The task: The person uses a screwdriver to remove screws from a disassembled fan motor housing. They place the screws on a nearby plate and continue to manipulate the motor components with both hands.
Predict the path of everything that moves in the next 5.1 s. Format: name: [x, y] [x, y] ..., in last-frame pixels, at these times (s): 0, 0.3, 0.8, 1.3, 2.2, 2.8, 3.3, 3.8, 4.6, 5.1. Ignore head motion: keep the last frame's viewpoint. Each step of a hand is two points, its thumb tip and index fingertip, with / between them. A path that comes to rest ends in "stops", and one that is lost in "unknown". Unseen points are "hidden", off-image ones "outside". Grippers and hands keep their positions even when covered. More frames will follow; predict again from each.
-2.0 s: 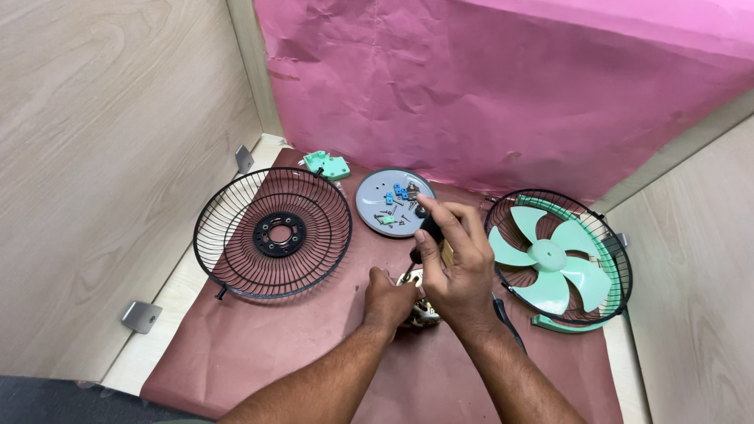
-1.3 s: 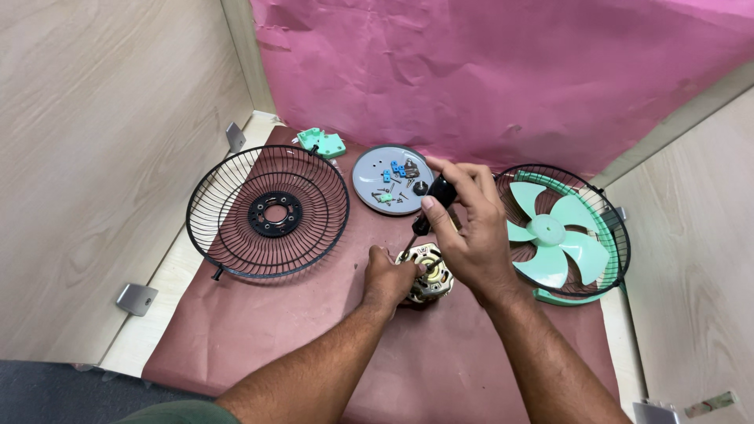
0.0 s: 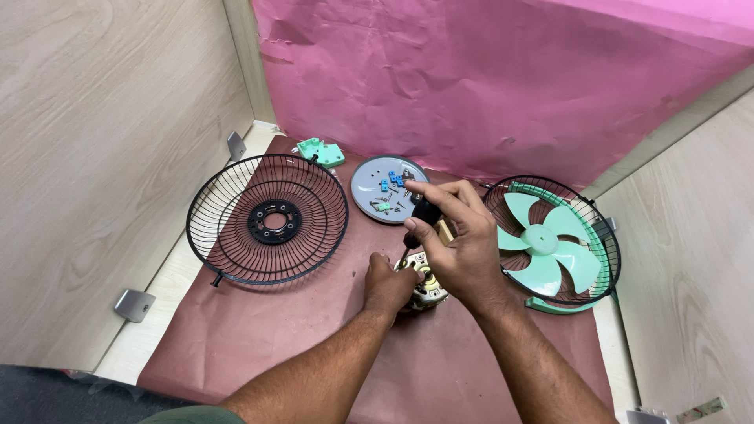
black-handled screwdriver: [416, 232] [416, 228] [418, 226] [417, 225] [430, 228] [427, 225] [426, 226] [430, 224] [432, 225] [425, 229]
right hand: [407, 222]/[406, 183] [421, 217]/[419, 171] [423, 213]/[418, 167] [419, 208]/[416, 166] [429, 206]/[428, 175] [429, 217]/[427, 168] [423, 222]/[423, 169] [430, 215]/[429, 165] [435, 208]/[439, 166] [422, 216]/[422, 177]

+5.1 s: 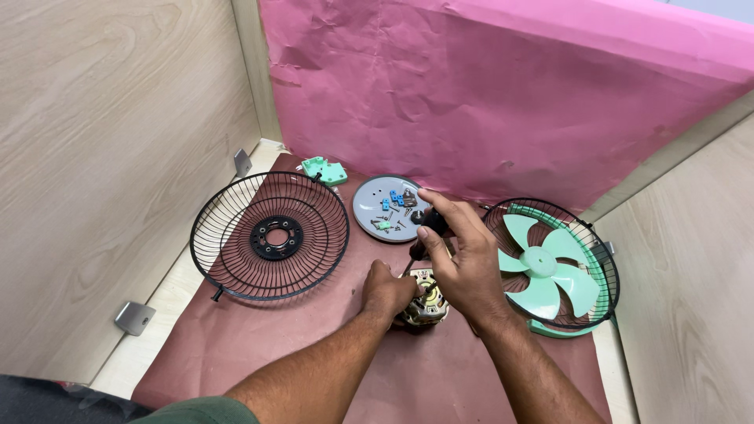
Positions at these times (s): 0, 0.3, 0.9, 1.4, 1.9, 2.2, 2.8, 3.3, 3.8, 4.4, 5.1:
right hand: [420, 231]/[420, 194] [415, 230]/[423, 186] [421, 229]/[425, 183] [424, 230]/[432, 182] [418, 234]/[416, 189] [411, 239]/[417, 198] [420, 229]/[430, 190] [423, 233]/[430, 191] [414, 232]/[422, 194] [422, 233]/[419, 187] [418, 229]/[429, 194]

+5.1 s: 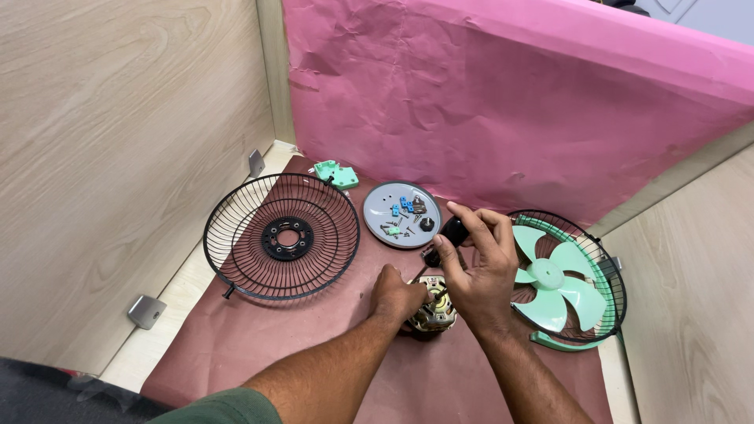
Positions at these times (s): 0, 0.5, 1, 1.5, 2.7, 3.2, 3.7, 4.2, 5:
left hand: [428, 297]/[394, 275] [432, 298]/[396, 277] [429, 296]/[399, 280] [432, 297]/[400, 282] [426, 297]/[405, 291] [429, 297]/[401, 286] stops

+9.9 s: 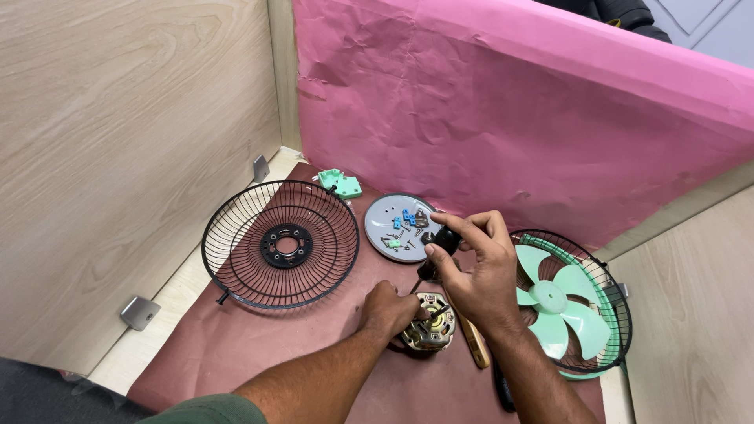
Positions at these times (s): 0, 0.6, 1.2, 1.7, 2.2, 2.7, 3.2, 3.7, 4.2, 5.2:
right hand: [429, 249]/[435, 215] [436, 248]/[441, 206] [437, 252]/[437, 206] [434, 251]/[437, 206] [436, 253]/[439, 208] [438, 251]/[440, 210] [439, 253]/[439, 207] [436, 256]/[434, 211] [441, 249]/[443, 202] [444, 249]/[440, 211]

